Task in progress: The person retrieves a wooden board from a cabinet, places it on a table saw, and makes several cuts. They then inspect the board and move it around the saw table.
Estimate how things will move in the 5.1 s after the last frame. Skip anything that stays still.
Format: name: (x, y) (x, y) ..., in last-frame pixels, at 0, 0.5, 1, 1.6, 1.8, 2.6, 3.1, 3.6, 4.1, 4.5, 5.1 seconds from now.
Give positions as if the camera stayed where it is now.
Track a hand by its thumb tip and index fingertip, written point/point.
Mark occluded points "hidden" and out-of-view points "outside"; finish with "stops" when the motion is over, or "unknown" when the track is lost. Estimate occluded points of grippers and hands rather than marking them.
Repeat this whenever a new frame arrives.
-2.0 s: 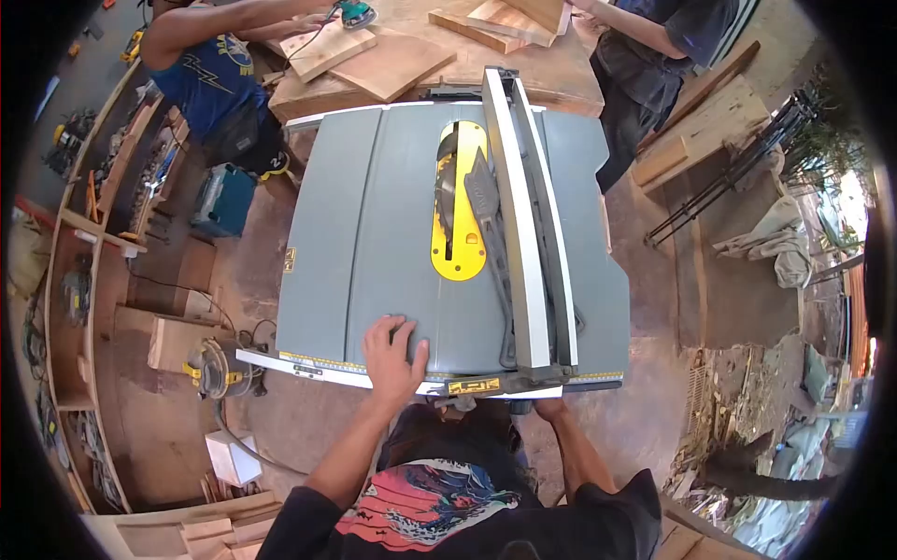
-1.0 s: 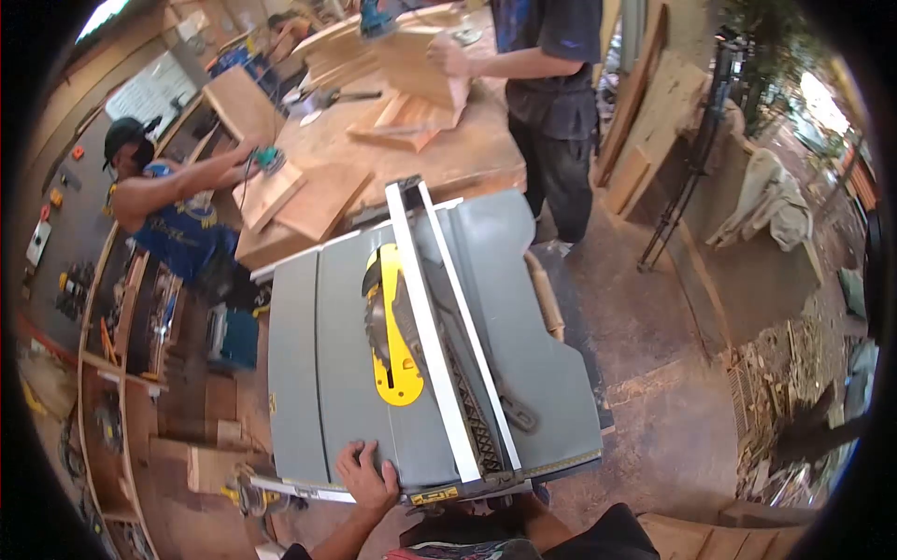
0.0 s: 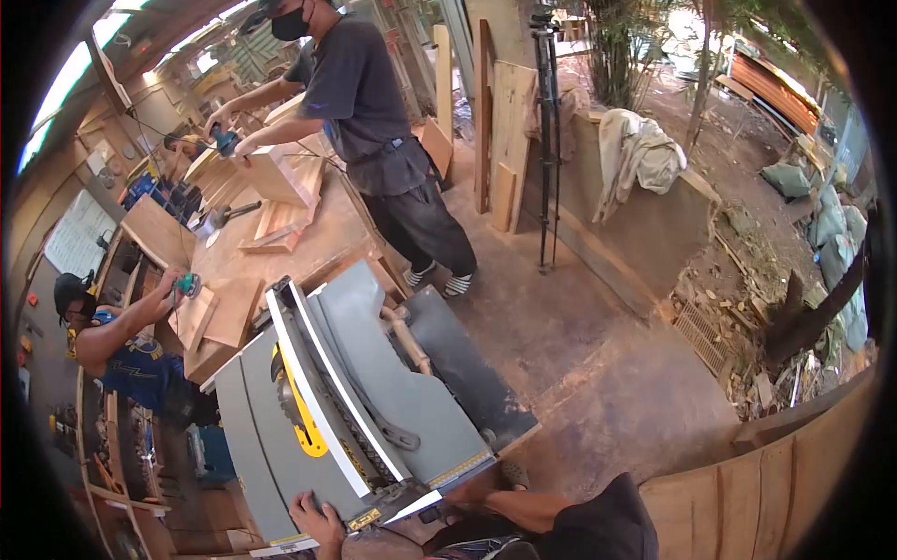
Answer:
silver table saw rip fence: (327, 396) (327, 396) (324, 392) (310, 384) (300, 394) (273, 458) (251, 450) (258, 427) (295, 413) (294, 415) (292, 426)
black push stick and blade wrenches: (343, 413) (343, 413) (343, 413) (343, 413) (343, 413) (343, 413) (343, 413) (343, 413) (340, 402) (349, 407) (394, 405)
left hand: (327, 506)/(309, 494) (328, 505)/(309, 492) (359, 460)/(341, 440) (327, 461)/(309, 431) (326, 475)/(306, 441) (248, 544)/(241, 544) (261, 544)/(260, 545) (265, 546)/(262, 546) (254, 536)/(233, 534) (258, 526)/(236, 518) (269, 543)/(254, 531)
right hand: (476, 468)/(479, 462) (474, 492)/(475, 487) (494, 467)/(497, 463) (334, 442)/(335, 410) (325, 461)/(324, 415) (280, 496)/(283, 458) (274, 500)/(276, 462) (307, 486)/(310, 448) (355, 449)/(352, 413) (355, 459)/(359, 409) (427, 469)/(446, 433)

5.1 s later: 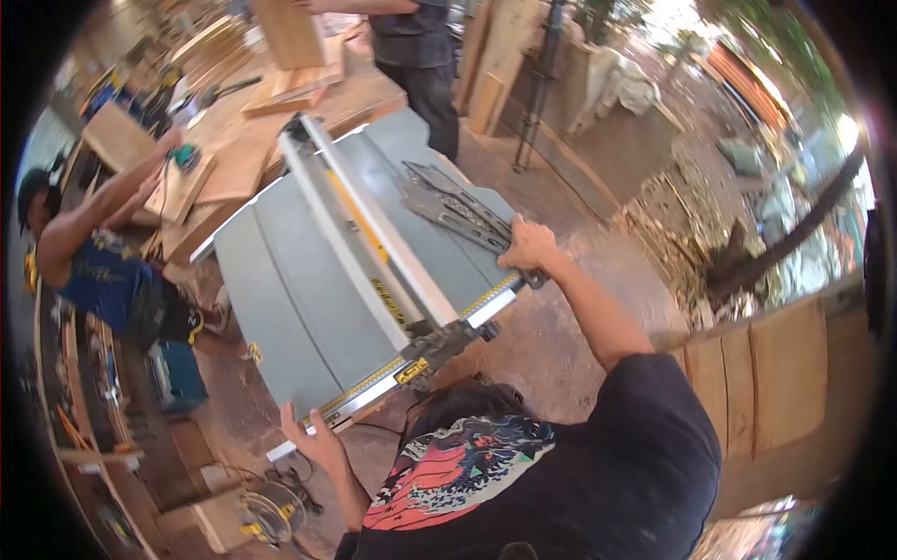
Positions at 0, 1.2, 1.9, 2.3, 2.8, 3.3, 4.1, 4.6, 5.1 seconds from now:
silver table saw rip fence: (357, 231) (357, 231) (388, 232) (402, 218) (376, 206) (393, 202) (431, 194) stops
left hand: (313, 414)/(289, 404) (226, 335)/(226, 331) (276, 160)/(282, 174) (278, 162)/(280, 176) (278, 222)/(270, 207) (459, 278)/(410, 253) (424, 367)/(418, 358) (342, 431)/(332, 425) (347, 443)/(345, 441)
right hand: (507, 260)/(519, 227) (517, 291)/(525, 265) (477, 416)/(469, 416) (454, 386)/(452, 382) (523, 359)/(529, 349) (512, 272)/(511, 266) (543, 359)/(541, 358) (530, 421)/(530, 413) (492, 420)/(498, 409)

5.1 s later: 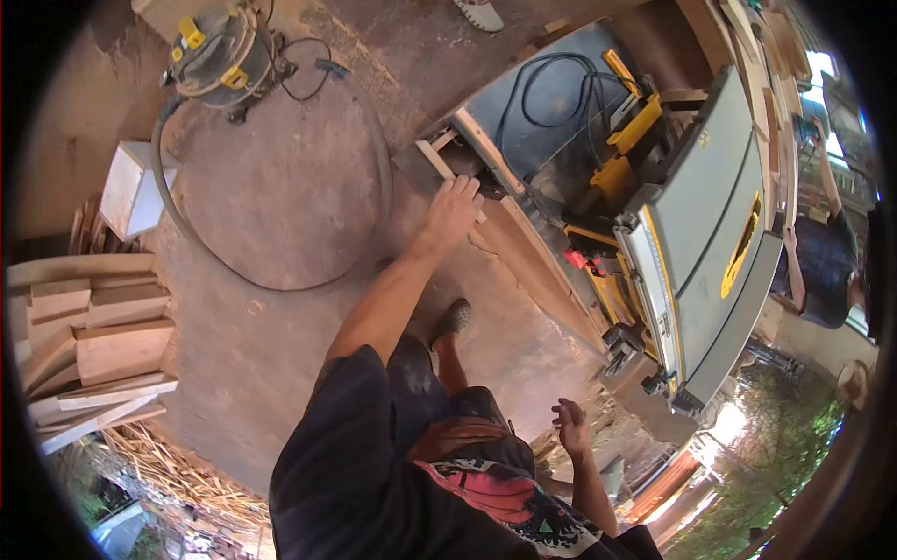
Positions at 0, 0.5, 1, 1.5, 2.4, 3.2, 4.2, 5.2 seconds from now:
striped wooden board: hidden hidden hidden hidden hidden (516, 268) (515, 211) (474, 303)
brown plywood cabinet door: (521, 259) (521, 259) (521, 259) (518, 232) (501, 249) (458, 234) (434, 226) (434, 226)
black-fronted wooden drawer: (442, 175) (439, 177) (425, 188) (442, 197) (469, 249) (467, 227) (458, 206) (465, 211)
left hand: (474, 206)/(473, 200) (465, 212)/(466, 206) (464, 239)/(460, 218) (473, 232)/(464, 218) (493, 229)/(498, 209) (484, 200)/(496, 182) (487, 193)/(489, 172) (486, 190)/(491, 172)
right hand: (559, 406)/(557, 400) (510, 361)/(509, 356) (482, 277)/(489, 265) (519, 257)/(544, 237) (520, 292)/(530, 289) (419, 296)/(455, 280) (532, 208)/(540, 208) (470, 345)/(472, 330)

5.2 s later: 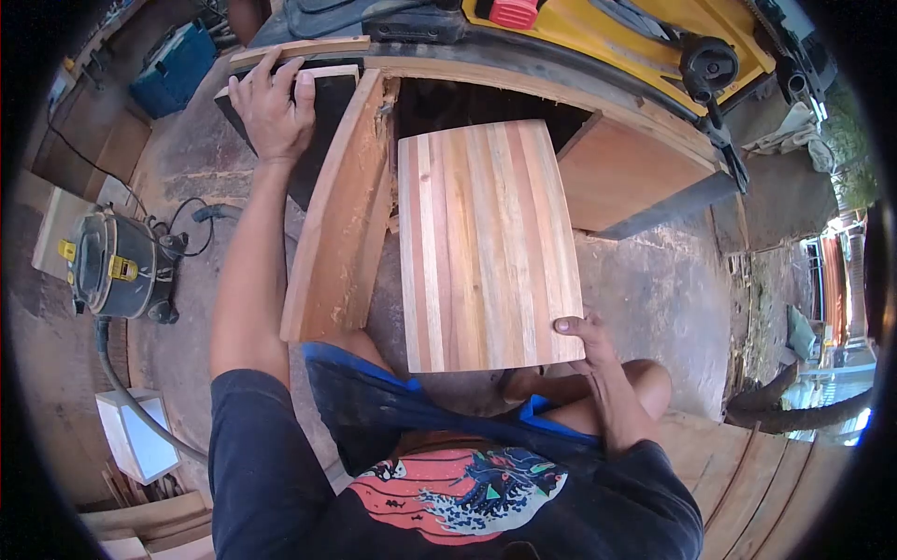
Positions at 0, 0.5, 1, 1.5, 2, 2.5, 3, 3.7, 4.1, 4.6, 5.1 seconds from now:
striped wooden board: (486, 245) (492, 262) (493, 264) (557, 246) (541, 281) (551, 300) (527, 297) (526, 297) (555, 307) (585, 336) (533, 331)
left hand: (310, 74)/(300, 58) (310, 76)/(300, 57) (310, 76)/(301, 57) (318, 136)/(291, 108) (486, 315)/(474, 297) (446, 344)/(460, 312) (428, 347)/(438, 317) (443, 303)/(461, 304) (450, 294)/(456, 293) (440, 309)/(444, 302) (406, 312)/(427, 302)
right hand: (560, 326)/(546, 307) (558, 330)/(544, 311) (551, 339)/(541, 318) (537, 349)/(542, 322) (495, 377)/(507, 336) (543, 308)/(558, 282) (548, 278)/(551, 269) (560, 270)/(559, 265) (555, 274)/(550, 268) (579, 294)/(579, 278) (544, 294)/(543, 273)

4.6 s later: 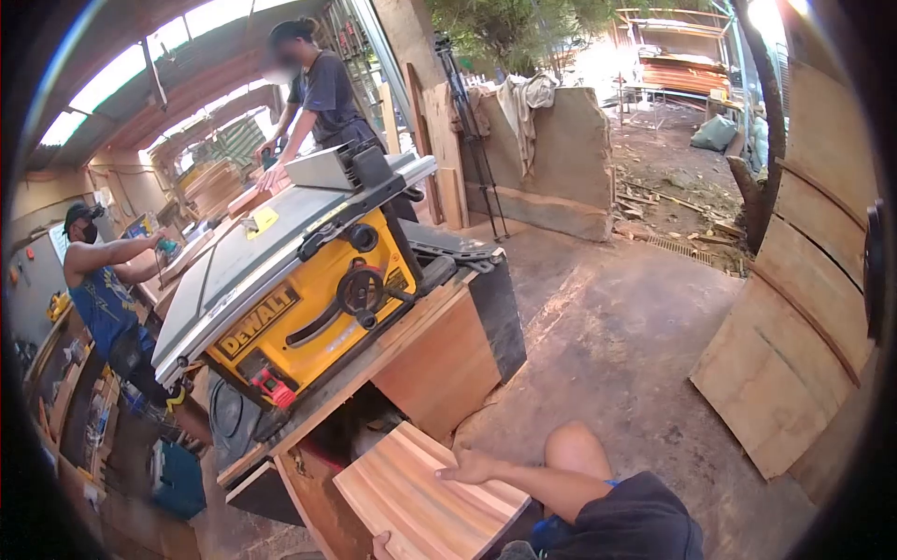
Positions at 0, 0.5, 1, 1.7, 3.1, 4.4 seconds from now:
striped wooden board: (428, 497) (416, 509) (420, 509) (423, 502) (448, 476) (518, 427)
left hand: (389, 532)/(404, 525) (383, 543)/(400, 531) (387, 545)/(397, 530) (394, 534)/(406, 522) (419, 516)/(431, 502) (473, 463)/(488, 463)
right hand: (432, 474)/(454, 454) (424, 487)/(436, 470) (427, 486)/(441, 469) (431, 476)/(443, 462) (465, 456)/(479, 433) (552, 406)/(564, 388)

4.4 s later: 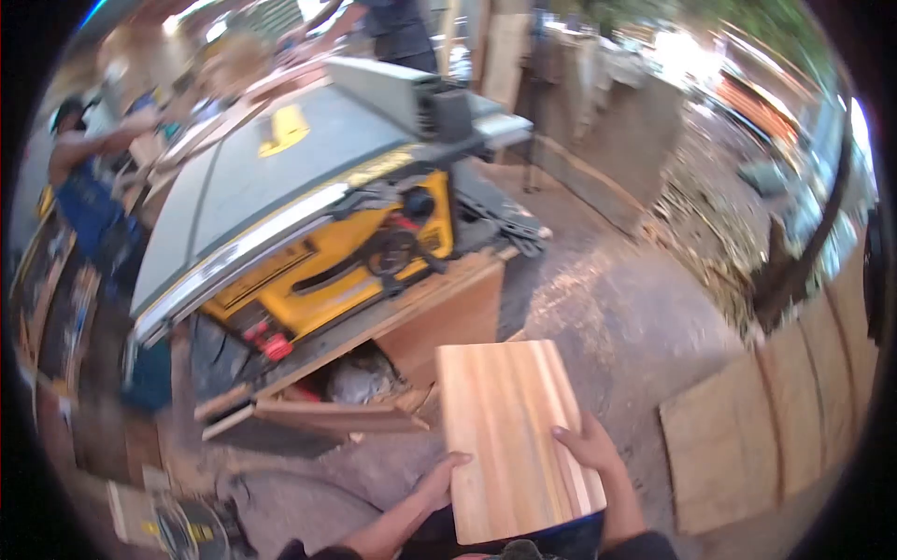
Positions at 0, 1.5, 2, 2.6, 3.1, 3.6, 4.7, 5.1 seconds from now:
silver table saw rip fence: (385, 92) (385, 92) (385, 92) (385, 92) (382, 61) (359, 47) (318, 137) (318, 137)
striped wooden board: (516, 437) (336, 184) (340, 185) (334, 176) (335, 159) (325, 144) (327, 194) (340, 166)
left hand: (465, 460)/(476, 457) (245, 216)/(237, 222) (243, 208)/(239, 213) (243, 202)/(241, 212) (252, 182)/(245, 198) (264, 182)/(259, 203) (253, 214)/(264, 200) (264, 221)/(259, 178)
right hand: (555, 432)/(568, 410) (523, 145)/(509, 156) (497, 169)/(484, 173) (460, 231)/(451, 240) (457, 243)/(452, 251) (456, 252)/(454, 254) (401, 218)/(403, 207) (407, 214)/(402, 174)

